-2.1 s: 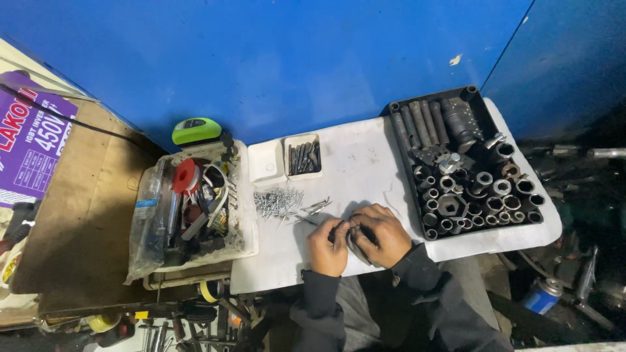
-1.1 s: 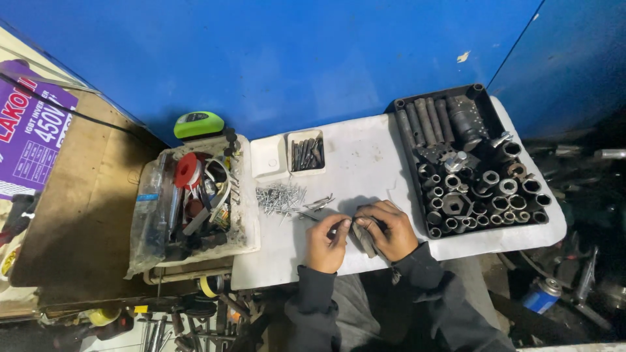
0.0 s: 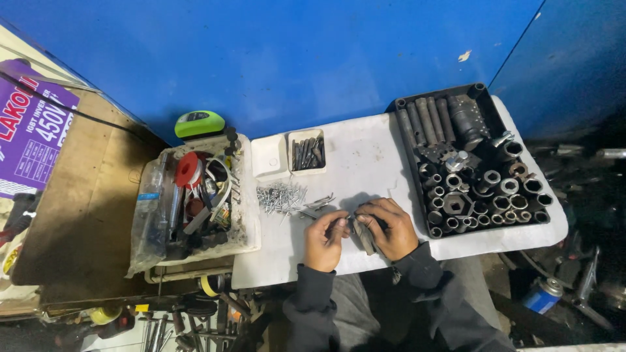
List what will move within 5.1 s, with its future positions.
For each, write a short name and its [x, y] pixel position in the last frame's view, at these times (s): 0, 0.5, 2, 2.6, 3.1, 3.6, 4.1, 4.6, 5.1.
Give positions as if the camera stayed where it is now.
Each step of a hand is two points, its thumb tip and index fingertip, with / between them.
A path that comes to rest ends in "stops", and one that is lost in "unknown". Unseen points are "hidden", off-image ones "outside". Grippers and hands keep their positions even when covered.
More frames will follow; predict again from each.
right hand: [358, 216]/[357, 212] [359, 215]/[357, 211] [352, 225]/[353, 218] [353, 225]/[353, 222] [354, 223]/[358, 217] [353, 232]/[354, 220] stops

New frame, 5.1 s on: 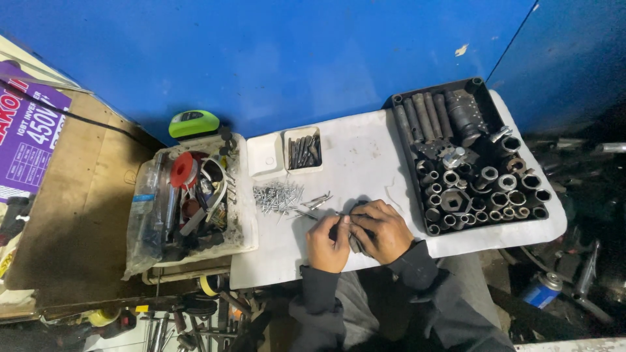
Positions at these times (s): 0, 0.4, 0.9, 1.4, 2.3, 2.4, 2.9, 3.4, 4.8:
gray cloth rag: [360, 237] [359, 238] [359, 237] [360, 237] [359, 235] [359, 236] [360, 236] [365, 228] [372, 220]
left hand: [346, 217]/[346, 222] [344, 219]/[347, 217] [345, 217]/[346, 219] [345, 215]/[344, 218] [337, 213]/[338, 217] [339, 214]/[340, 217] [340, 217]/[346, 215] [344, 219]/[345, 217] [349, 229]/[350, 217]
right hand: [350, 227]/[349, 221] [351, 226]/[351, 220] [351, 225]/[351, 219] [351, 225]/[352, 219] [351, 226]/[350, 216] [351, 224]/[351, 217] [354, 221]/[353, 218] [357, 217]/[355, 213] [376, 204]/[376, 202]

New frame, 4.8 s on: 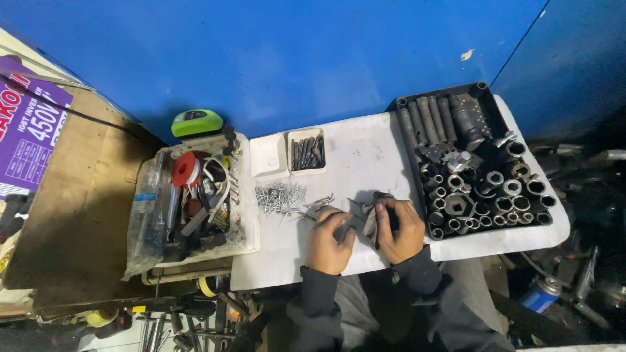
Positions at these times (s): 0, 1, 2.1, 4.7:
left hand: [351, 231]/[351, 219] [354, 231]/[356, 220] [304, 177]/[298, 167] [345, 213]/[346, 207]
right hand: [378, 206]/[378, 204] [389, 206]/[387, 209] [390, 210]/[388, 214] [348, 342]/[349, 314]

